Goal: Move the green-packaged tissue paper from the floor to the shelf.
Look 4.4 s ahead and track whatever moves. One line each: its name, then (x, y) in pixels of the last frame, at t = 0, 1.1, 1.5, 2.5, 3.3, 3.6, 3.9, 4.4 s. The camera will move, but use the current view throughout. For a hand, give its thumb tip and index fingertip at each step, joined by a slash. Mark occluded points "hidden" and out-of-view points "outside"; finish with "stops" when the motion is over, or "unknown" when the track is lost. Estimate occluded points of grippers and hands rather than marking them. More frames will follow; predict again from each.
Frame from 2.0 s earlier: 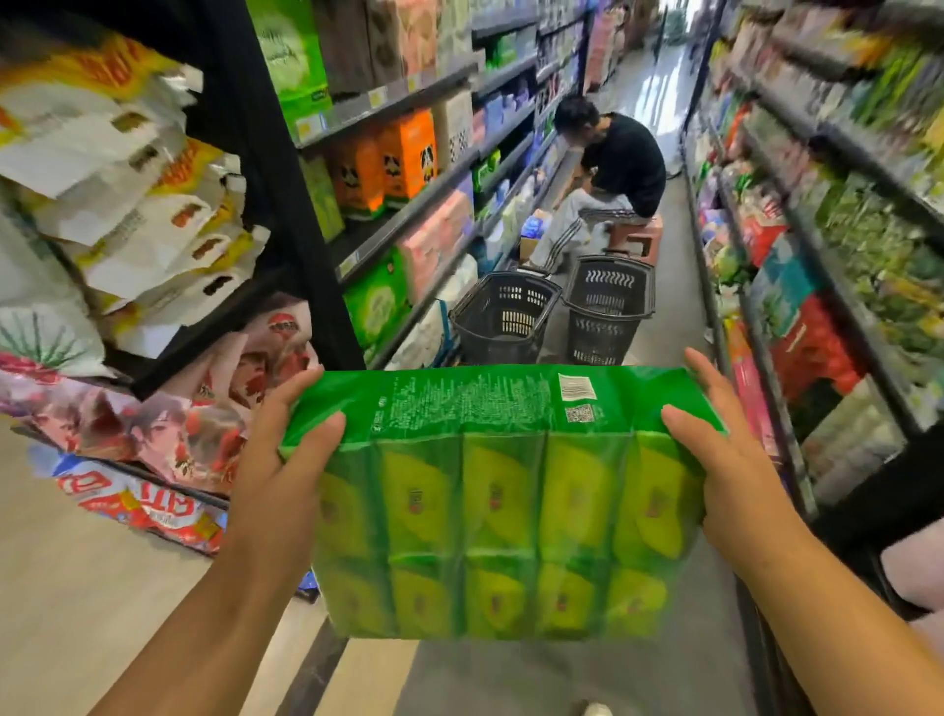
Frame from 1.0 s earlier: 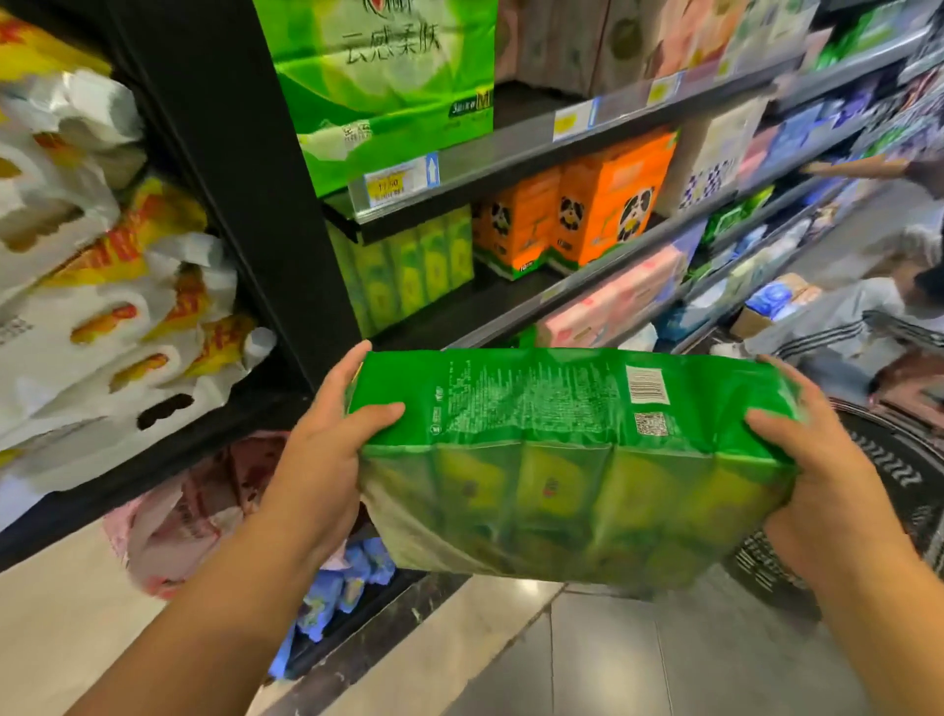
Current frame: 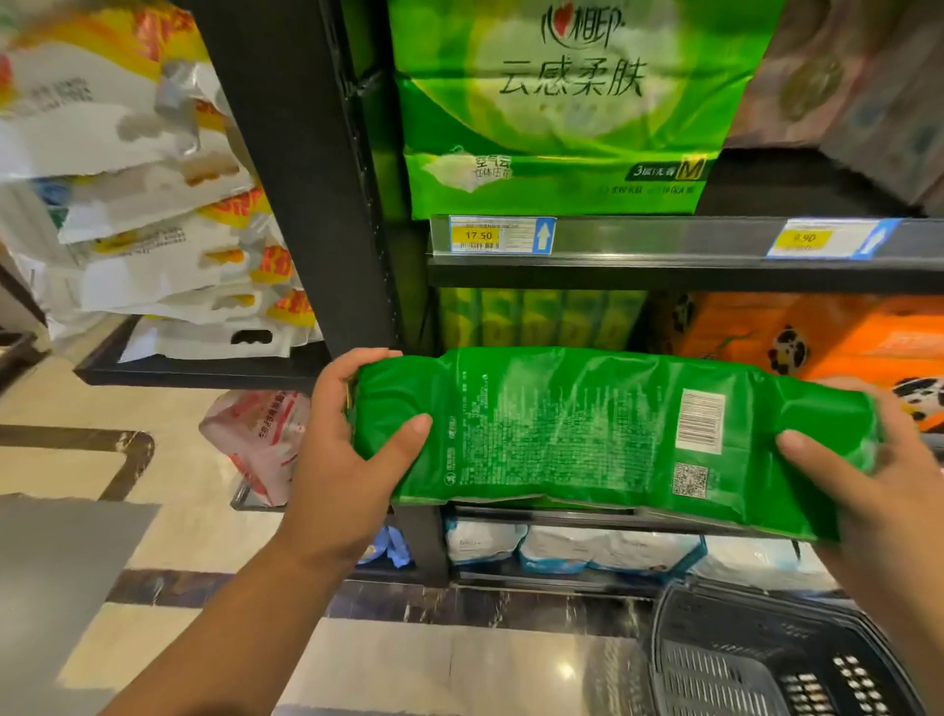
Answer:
green multipack of tissue paper: (597, 440) (630, 359) (642, 340) (594, 342) (567, 342) (556, 343) stops
left hand: (430, 415)/(394, 355) (490, 359)/(451, 319) (499, 322)/(471, 286) (499, 362)/(460, 321) (503, 386)/(473, 325) (514, 404)/(494, 338) (504, 394)/(489, 329) (501, 394)/(496, 346)
right hand: (780, 441)/(801, 386) (761, 341)/(765, 306) (761, 324)/(780, 296) (666, 379)/(725, 314) (634, 387)/(660, 342) (626, 382)/(652, 336) (624, 377)/(642, 337) (620, 399)/(612, 363)

